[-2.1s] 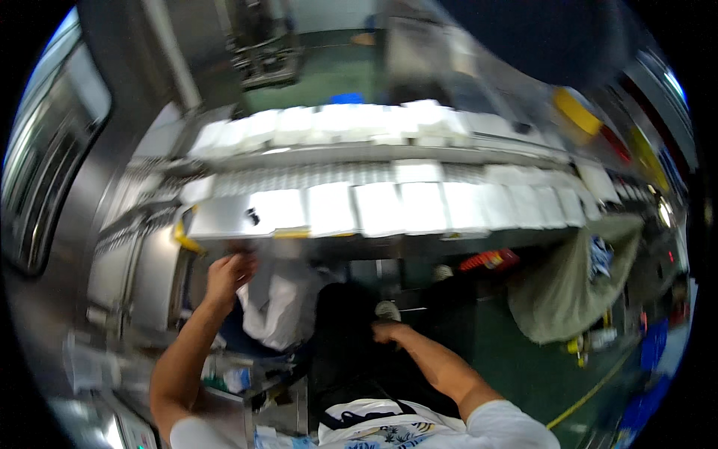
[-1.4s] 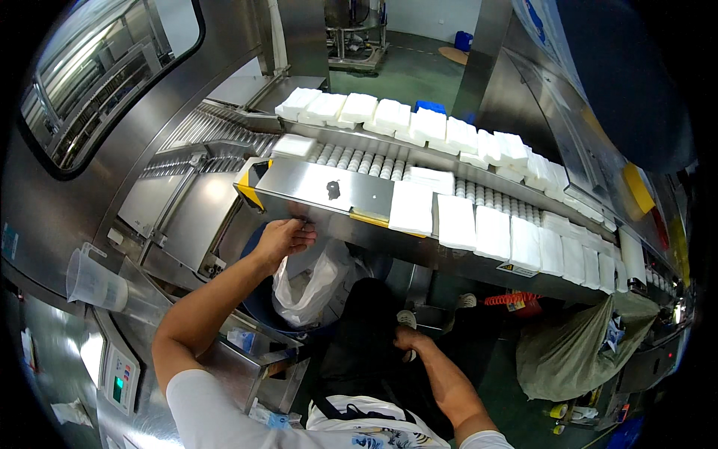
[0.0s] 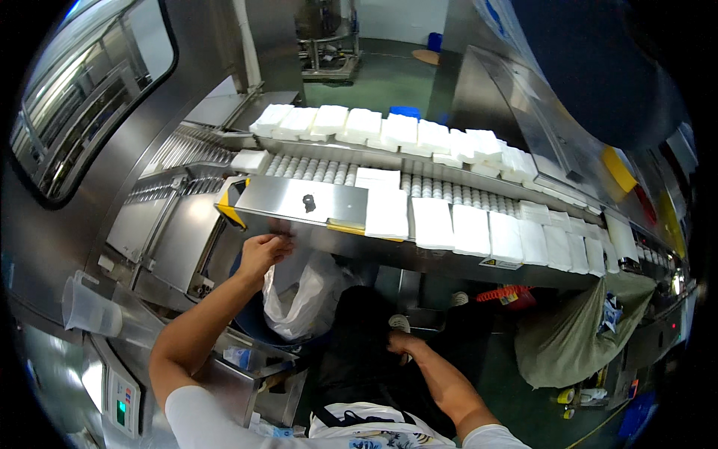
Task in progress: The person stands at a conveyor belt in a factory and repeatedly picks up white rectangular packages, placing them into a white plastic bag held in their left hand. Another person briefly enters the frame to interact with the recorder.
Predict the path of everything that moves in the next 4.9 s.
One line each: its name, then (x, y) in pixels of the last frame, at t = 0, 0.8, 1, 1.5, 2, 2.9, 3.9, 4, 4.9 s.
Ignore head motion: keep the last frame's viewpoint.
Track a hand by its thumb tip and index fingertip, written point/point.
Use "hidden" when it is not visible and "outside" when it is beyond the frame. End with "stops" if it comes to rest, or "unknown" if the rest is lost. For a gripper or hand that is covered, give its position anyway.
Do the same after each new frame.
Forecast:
left hand: (282, 238)/(289, 242) (282, 233)/(285, 241) (275, 233)/(279, 241) (291, 235)/(294, 243) (272, 234)/(276, 241) (293, 236)/(292, 240) (295, 249)/(293, 252) (286, 241)/(285, 245) (286, 240)/(285, 244)

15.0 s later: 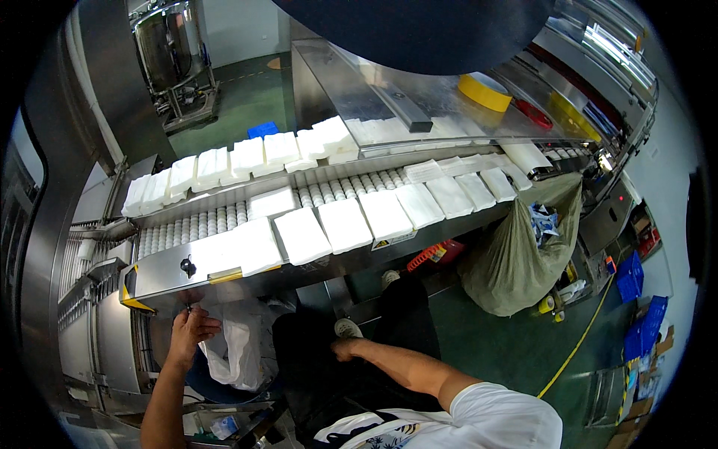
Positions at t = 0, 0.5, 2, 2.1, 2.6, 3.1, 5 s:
left hand: (197, 306)/(206, 315) (190, 303)/(199, 313) (179, 305)/(186, 310) (175, 304)/(182, 309) (162, 300)/(169, 303) (175, 302)/(181, 304) (180, 309)/(181, 308)

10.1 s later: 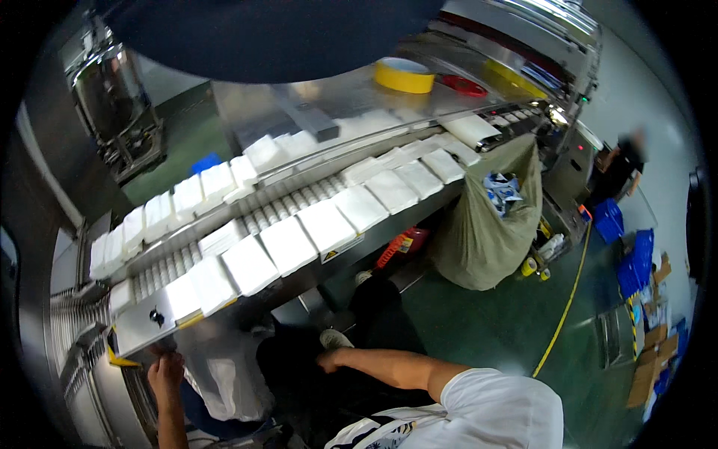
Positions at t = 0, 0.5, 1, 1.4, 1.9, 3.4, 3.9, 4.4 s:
left hand: (165, 352)/(173, 356) (172, 351)/(184, 348) (171, 347)/(181, 346) (177, 354)/(177, 352) (180, 348)/(182, 346) (169, 352)/(175, 348) stops

